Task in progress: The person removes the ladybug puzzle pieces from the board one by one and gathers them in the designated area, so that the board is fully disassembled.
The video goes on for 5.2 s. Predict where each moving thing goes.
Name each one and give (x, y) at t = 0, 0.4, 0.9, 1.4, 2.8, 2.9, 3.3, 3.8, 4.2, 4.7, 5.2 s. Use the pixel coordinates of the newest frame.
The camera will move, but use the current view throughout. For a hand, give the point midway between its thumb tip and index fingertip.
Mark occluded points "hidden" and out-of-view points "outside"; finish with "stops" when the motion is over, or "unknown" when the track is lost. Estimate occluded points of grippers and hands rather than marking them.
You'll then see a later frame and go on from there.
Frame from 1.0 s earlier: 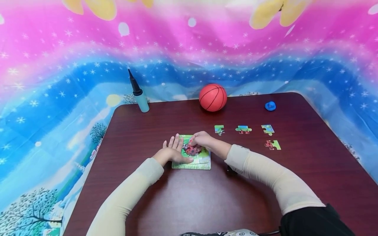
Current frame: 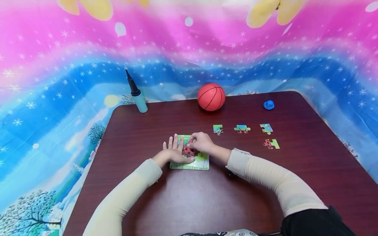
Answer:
red black-spotted puzzle piece: (189, 151) (190, 152) (191, 151) (191, 151) (197, 134) (204, 131) (241, 135) (248, 145) stops
right hand: (190, 145) (189, 146) (191, 145) (190, 144) (196, 133) (203, 130) (240, 131) (250, 139) (243, 139) (199, 174) (199, 173)

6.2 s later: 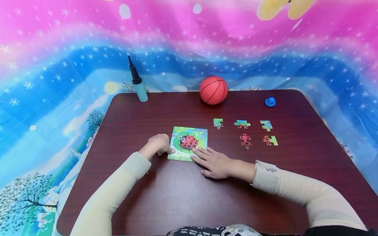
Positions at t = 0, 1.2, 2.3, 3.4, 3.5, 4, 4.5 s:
green puzzle piece with ladybug face: (179, 141) (179, 140) (215, 130) (220, 139) stops
left hand: (172, 152) (177, 139) (178, 139) (177, 139) (177, 139) (181, 141) (189, 140)
right hand: (197, 165) (183, 144) (216, 126) (222, 135) (219, 135) (196, 151) (196, 152)

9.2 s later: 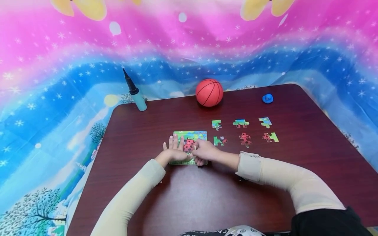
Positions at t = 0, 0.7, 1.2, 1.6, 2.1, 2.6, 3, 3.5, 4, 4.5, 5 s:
lime and white corner puzzle piece: (196, 154) (197, 152) (194, 146) (230, 136) (273, 147) (277, 153) stops
left hand: (189, 146) (187, 144) (187, 144) (188, 145) (188, 144) (188, 146) (189, 145) (188, 145) (186, 140) (180, 141) unknown
right hand: (196, 153) (201, 153) (197, 146) (233, 135) (276, 143) (281, 150) (283, 151) (248, 145) (190, 150) stops

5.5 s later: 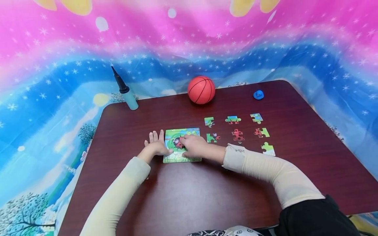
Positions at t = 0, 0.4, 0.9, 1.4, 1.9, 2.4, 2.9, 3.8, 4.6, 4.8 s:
green and white edge puzzle piece with side tabs: (182, 153) (183, 151) (210, 132) (237, 143) (242, 151) (239, 153) (242, 151) stops
green and white corner puzzle piece: (173, 154) (173, 154) (173, 154) (173, 154) (173, 154) (173, 154) (173, 154) (168, 154) (166, 149) (171, 145)
right hand: (183, 151) (187, 149) (214, 129) (243, 140) (248, 149) (232, 146) (197, 163) stops

